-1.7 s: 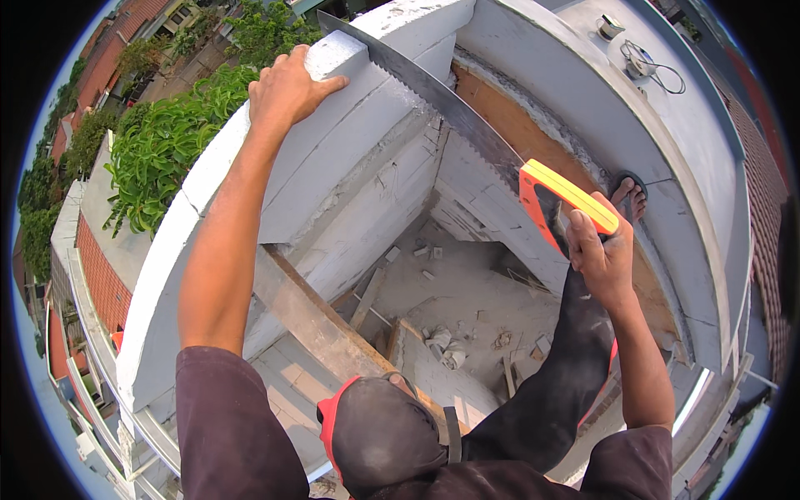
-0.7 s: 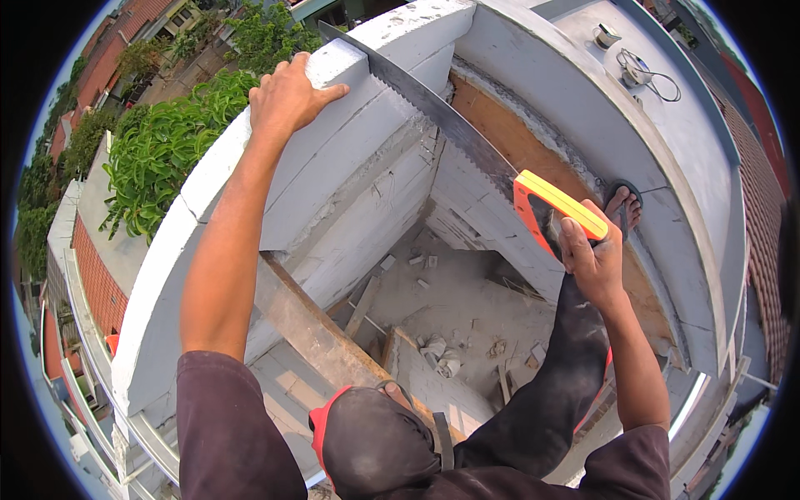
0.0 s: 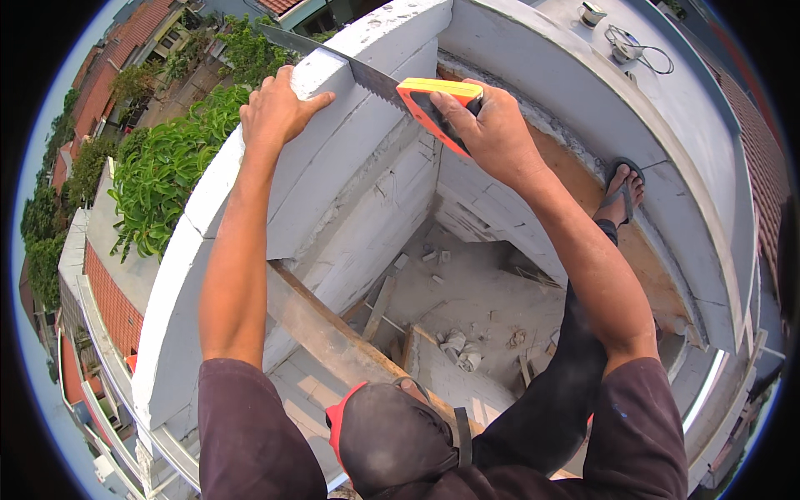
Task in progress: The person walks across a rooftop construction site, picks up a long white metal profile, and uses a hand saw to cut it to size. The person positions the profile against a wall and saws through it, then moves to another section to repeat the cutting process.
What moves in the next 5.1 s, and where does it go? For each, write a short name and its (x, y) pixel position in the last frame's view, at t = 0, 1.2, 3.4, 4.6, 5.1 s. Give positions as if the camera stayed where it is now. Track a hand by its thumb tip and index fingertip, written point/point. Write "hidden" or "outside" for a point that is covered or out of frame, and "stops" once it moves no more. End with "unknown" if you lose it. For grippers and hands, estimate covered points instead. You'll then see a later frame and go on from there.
hand saw with orange and yellow handle: (381, 85) (448, 140) (471, 140) (413, 118) (399, 115)
right hand: (452, 113)/(463, 124) (539, 191)/(529, 196) (465, 221)/(484, 203) (476, 187)/(485, 166) (458, 175)/(472, 164)

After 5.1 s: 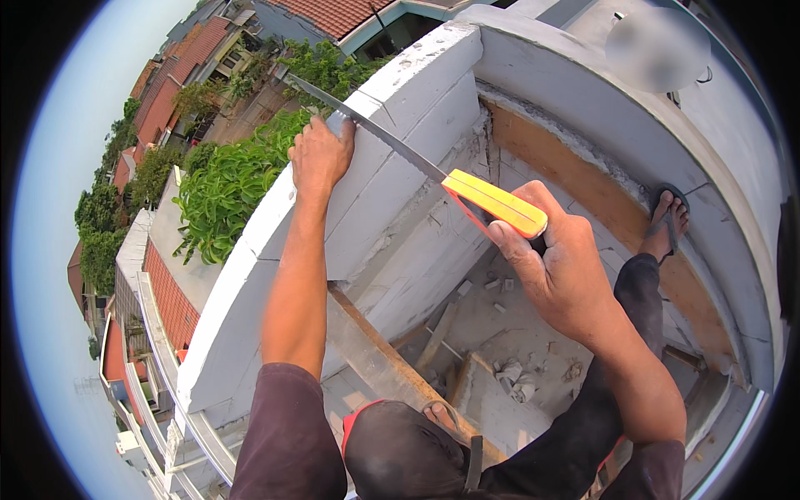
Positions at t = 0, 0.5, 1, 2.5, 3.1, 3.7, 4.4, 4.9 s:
hand saw with orange and yellow handle: (429, 169) (418, 182) (448, 193) (400, 152) (388, 133) (463, 207) (419, 164) (394, 147)
left hand: (350, 122)/(321, 129) (369, 156)/(324, 125) (375, 155)/(331, 127) (368, 154)/(327, 127) stops
right hand: (482, 226)/(499, 213) (492, 244)/(508, 235) (539, 267)/(542, 276) (466, 187)/(485, 188) (454, 155)/(472, 160) (537, 262)/(533, 255) (488, 199)/(502, 205) (448, 166)/(469, 173)

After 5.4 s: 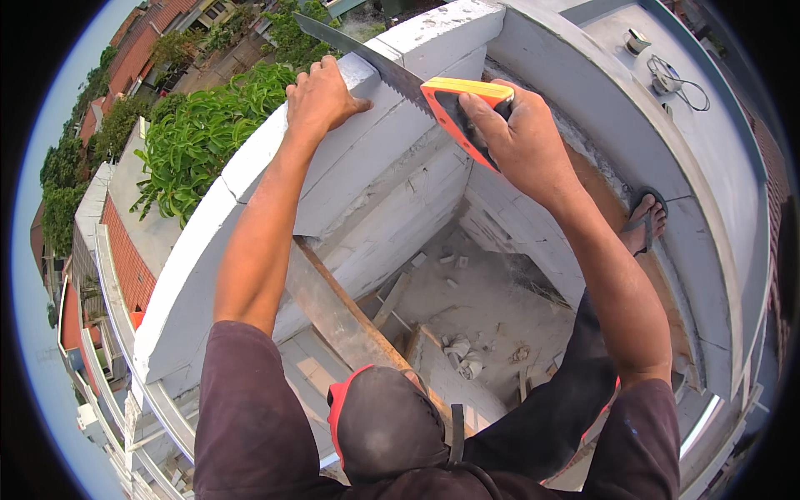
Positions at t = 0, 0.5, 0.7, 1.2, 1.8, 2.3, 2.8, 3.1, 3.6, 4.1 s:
hand saw with orange and yellow handle: (410, 87) (405, 90) (470, 157) (476, 148) (496, 177) (477, 166) (482, 157) (444, 135) (449, 137) (470, 161)
left hand: (369, 101)/(331, 65) (364, 100)/(327, 68) (355, 107)/(317, 76) (376, 104)/(337, 70) (370, 107)/(331, 75) (362, 109)/(325, 77) (363, 106)/(326, 76) (354, 107)/(318, 78) (355, 105)/(318, 76) (360, 107)/(324, 77)
right hand: (474, 103)/(486, 121) (460, 108)/(473, 125) (546, 223)/(544, 227) (570, 213)/(559, 213) (586, 251)/(585, 262) (554, 232)/(554, 236) (543, 218)/(540, 210) (502, 175)/(507, 176) (510, 170)/(515, 180) (533, 222)/(532, 222)

